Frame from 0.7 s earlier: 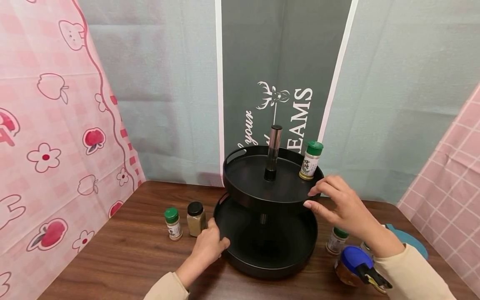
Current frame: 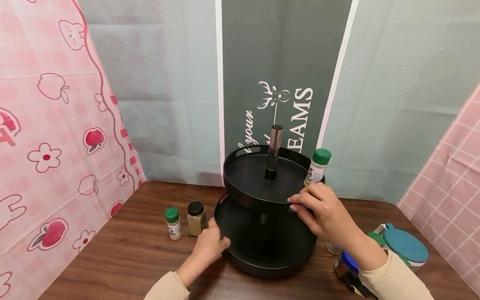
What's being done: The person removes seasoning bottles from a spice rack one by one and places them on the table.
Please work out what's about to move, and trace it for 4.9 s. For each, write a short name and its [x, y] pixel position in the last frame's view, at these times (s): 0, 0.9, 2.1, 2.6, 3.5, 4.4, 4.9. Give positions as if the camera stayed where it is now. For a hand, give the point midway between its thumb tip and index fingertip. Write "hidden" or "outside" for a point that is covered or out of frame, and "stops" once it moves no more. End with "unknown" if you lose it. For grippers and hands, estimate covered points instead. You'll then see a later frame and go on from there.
green-capped seasoning bottle with white label: [317, 168] [317, 168] [317, 168] [317, 168] [317, 168] [312, 182] [315, 175]
right hand: [296, 207] [271, 205] [277, 202] [291, 187] [308, 172] [312, 175] [316, 164]

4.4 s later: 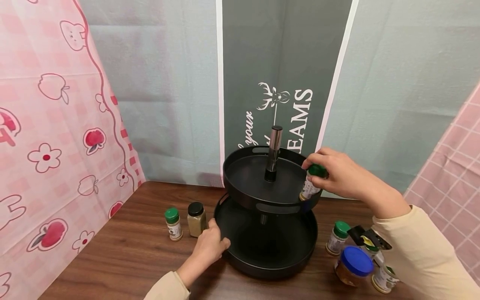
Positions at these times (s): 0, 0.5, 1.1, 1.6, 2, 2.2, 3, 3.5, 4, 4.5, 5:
green-capped seasoning bottle with white label: [312, 182] [316, 175] [319, 167] [332, 167] [346, 179] [347, 187] [341, 220] [337, 236] [328, 250] [324, 261] [323, 263]
right hand: [312, 175] [316, 165] [322, 157] [334, 158] [348, 172] [349, 181] [343, 217] [341, 231] [331, 249] [326, 262] [325, 262]

